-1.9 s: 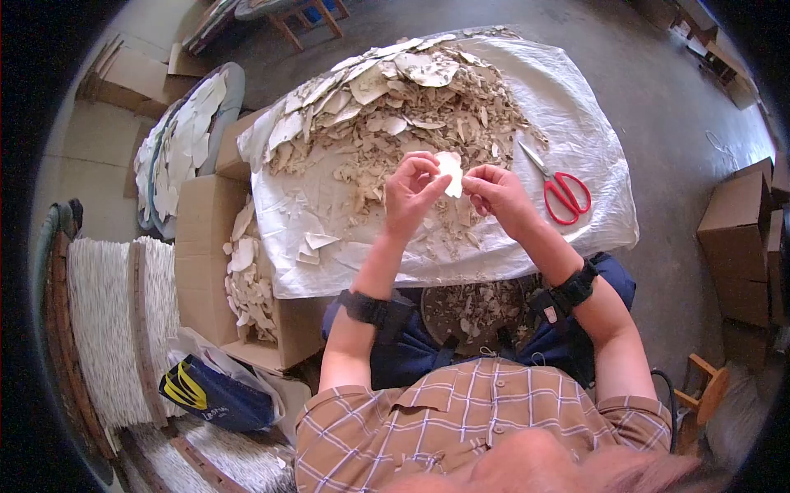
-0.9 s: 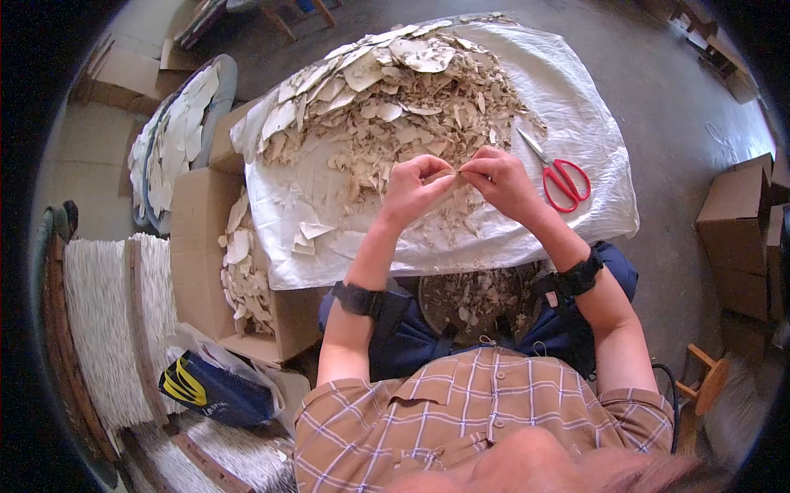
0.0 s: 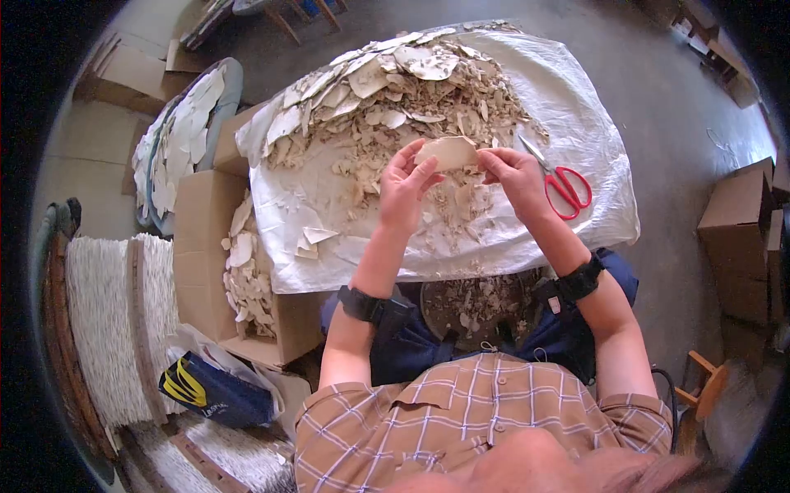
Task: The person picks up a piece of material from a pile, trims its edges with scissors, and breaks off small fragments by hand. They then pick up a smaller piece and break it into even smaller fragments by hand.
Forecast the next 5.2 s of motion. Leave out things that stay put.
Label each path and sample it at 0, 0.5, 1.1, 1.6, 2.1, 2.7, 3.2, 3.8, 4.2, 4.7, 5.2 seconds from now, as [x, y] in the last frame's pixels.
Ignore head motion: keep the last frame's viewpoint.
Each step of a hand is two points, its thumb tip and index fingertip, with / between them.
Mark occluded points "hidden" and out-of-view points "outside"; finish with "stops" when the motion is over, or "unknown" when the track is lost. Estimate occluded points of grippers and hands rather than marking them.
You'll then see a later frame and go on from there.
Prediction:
small oval pale slice: [448, 153] [456, 169] [462, 183] [428, 158] [435, 164] [435, 156] [433, 160] [422, 173] hidden hidden hidden
left hand: [433, 157]/[426, 140] [450, 169]/[443, 163] [457, 169]/[457, 164] [413, 152]/[415, 150] [432, 163]/[420, 156] [448, 168]/[446, 155] [450, 170]/[449, 158] [440, 178]/[432, 168] [279, 212]/[277, 210] [341, 186]/[339, 180] [358, 178]/[349, 177]
right hand: [484, 154]/[476, 152] [469, 180]/[476, 180] [476, 171]/[474, 168] [482, 171]/[482, 169] [462, 174]/[458, 181] [469, 165]/[467, 174] [477, 160]/[469, 171] [465, 185]/[476, 186] [486, 181]/[498, 181] [496, 180]/[506, 180] [489, 186]/[501, 187]

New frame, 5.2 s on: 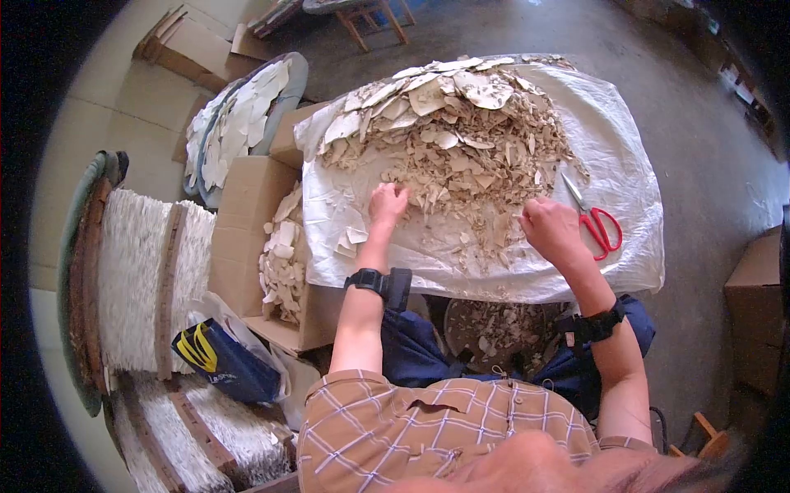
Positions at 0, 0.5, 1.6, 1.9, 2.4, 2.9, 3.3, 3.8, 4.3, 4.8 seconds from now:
red-handled scissors: [592, 222] [592, 222] [592, 222] [592, 222] [592, 222] [592, 222] [585, 221] [520, 218] [495, 222] [494, 227]
large pale slice with brown spots: [405, 197] [434, 165] [490, 220] [494, 221] [487, 235] [472, 180] [465, 170] [439, 162] [421, 162] [427, 165]
left hand: [406, 190]/[398, 188] [429, 173]/[423, 170] [496, 208]/[494, 199] [501, 210]/[499, 203] [495, 227]/[496, 217] [468, 187]/[472, 186] [466, 178]/[466, 180] [435, 165]/[435, 161] [423, 165]/[423, 160] [427, 168]/[431, 164]
right hand: [524, 217]/[535, 219] [519, 206]/[527, 202] [519, 201]/[525, 201] [520, 202]/[528, 204] [506, 213]/[504, 208] [550, 211]/[554, 204] [591, 228]/[595, 205] [513, 226]/[518, 199] [482, 230]/[494, 205] [479, 232]/[495, 208]

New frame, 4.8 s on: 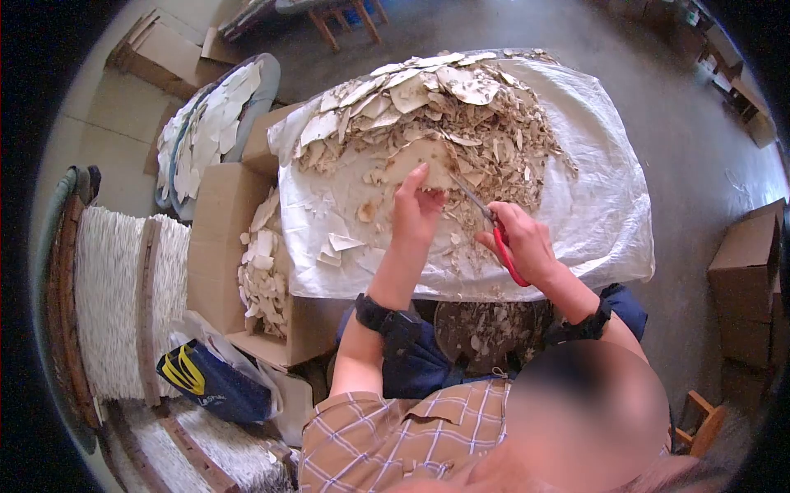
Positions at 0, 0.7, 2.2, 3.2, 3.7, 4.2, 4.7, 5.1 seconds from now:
red-handled scissors: [496, 229] [496, 231] [481, 219] [480, 221] [487, 218] [497, 213] stops
left hand: [421, 168]/[424, 164] [411, 166]/[418, 156] [428, 166]/[429, 160] [435, 170]/[425, 162] [435, 167]/[428, 161] [448, 173]/[446, 168] [435, 165]/[432, 165] [430, 164]/[423, 158]
right hand: [479, 235]/[494, 209] [480, 238]/[488, 208] [469, 230]/[477, 196] [463, 231]/[476, 206] [471, 224]/[481, 199] [484, 222]/[495, 192] [484, 224]/[491, 204] [483, 229]/[493, 201]

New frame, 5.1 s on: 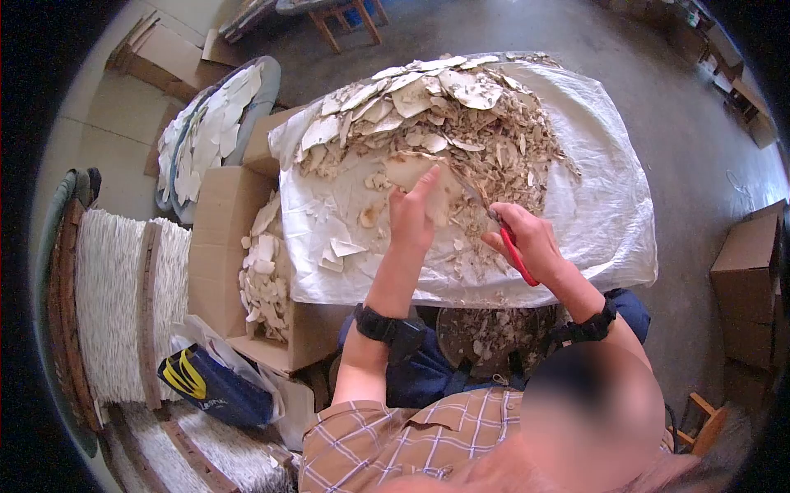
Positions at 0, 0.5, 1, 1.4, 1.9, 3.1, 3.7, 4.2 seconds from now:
red-handled scissors: [504, 229] [514, 230] [515, 230] [522, 232] [533, 231] [536, 246] [538, 243] [544, 217]
large pale slice with brown spots: [423, 182] [438, 193] [435, 194] [447, 201] [453, 202] [478, 223] [475, 212] [496, 248]
left hand: [433, 171]/[427, 165] [458, 190]/[451, 179] [438, 181]/[440, 174] [456, 191]/[455, 179] [451, 184]/[454, 172] [482, 207]/[488, 193] [475, 199]/[476, 188] [497, 246]/[500, 231]
right hand: [487, 237]/[497, 208] [493, 235]/[504, 205] [494, 236]/[512, 221] [500, 237]/[510, 210] [506, 235]/[518, 211] [512, 249]/[521, 225] [514, 243]/[525, 217] [511, 226]/[515, 197]

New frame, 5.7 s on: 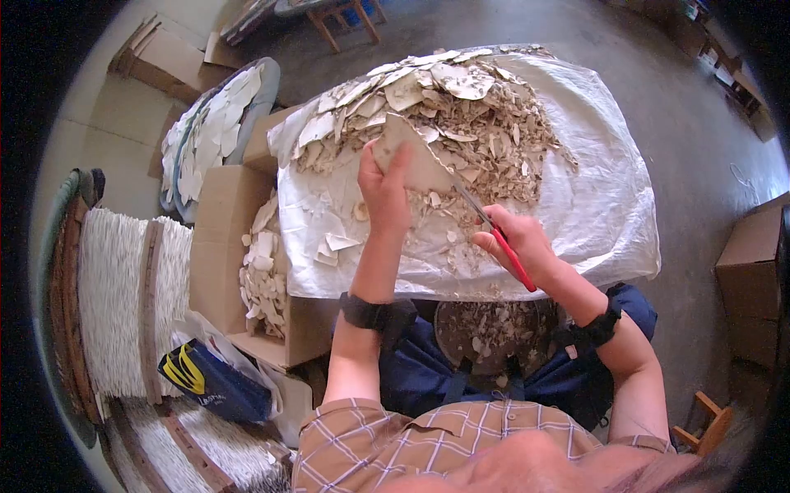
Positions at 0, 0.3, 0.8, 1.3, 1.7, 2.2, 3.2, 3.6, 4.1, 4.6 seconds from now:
red-handled scissors: [494, 230] [494, 227] [538, 219] [539, 233] stops
large pale slice with brown spots: [411, 158] [410, 156] [429, 169] [470, 187] [469, 191] [469, 190] [481, 203] [466, 191] stops
left hand: [405, 148]/[392, 135] [401, 145]/[395, 138] [423, 153]/[420, 146] [475, 174]/[466, 164] [472, 173]/[472, 163] [472, 176]/[473, 167] [485, 190]/[482, 176] [464, 176]/[465, 170] [464, 176]/[468, 171] [460, 170]/[454, 162]
right hand: [474, 241]/[485, 218] [470, 237]/[486, 216] [535, 224]/[531, 211] [493, 205]/[490, 214] [522, 181]/[509, 190] [495, 190]/[489, 201] [519, 176]/[515, 180] [495, 180]/[487, 196] [489, 185]/[483, 197] [486, 190]/[487, 202]

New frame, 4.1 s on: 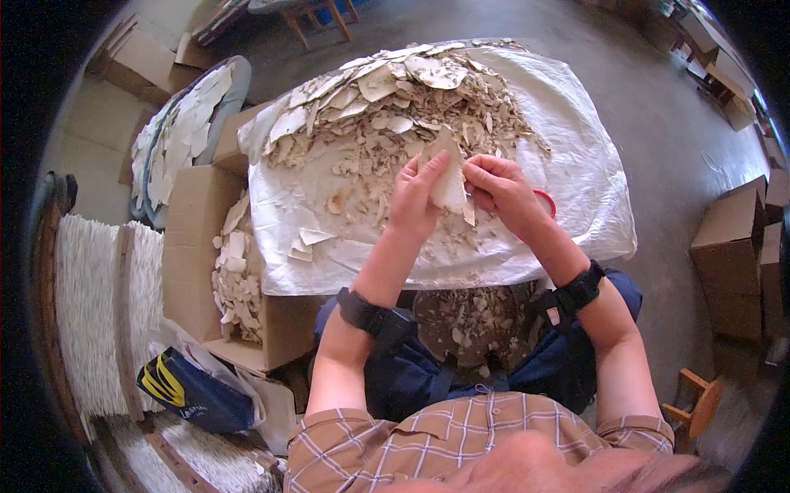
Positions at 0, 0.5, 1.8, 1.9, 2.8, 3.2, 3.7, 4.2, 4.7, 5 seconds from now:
large pale slice with brown spots: [446, 171] [441, 168] [453, 198] [450, 195] [451, 169] [438, 170] [432, 156] [418, 159] hidden hidden
left hand: [443, 157]/[447, 152] [440, 151]/[433, 144] [462, 181]/[458, 180] [458, 177]/[455, 174] [459, 182]/[458, 177] [429, 151]/[431, 146] [420, 150]/[414, 142] [425, 164]/[422, 156] [254, 228]/[265, 223] [290, 221]/[296, 213]
right hand: [469, 165]/[464, 178] [466, 170]/[468, 181] [497, 153]/[499, 151] [493, 156]/[492, 152] [472, 165]/[472, 163] [492, 144]/[489, 145] [465, 168]/[458, 172] [469, 169]/[468, 176] [528, 207]/[521, 201] [535, 223]/[524, 217]

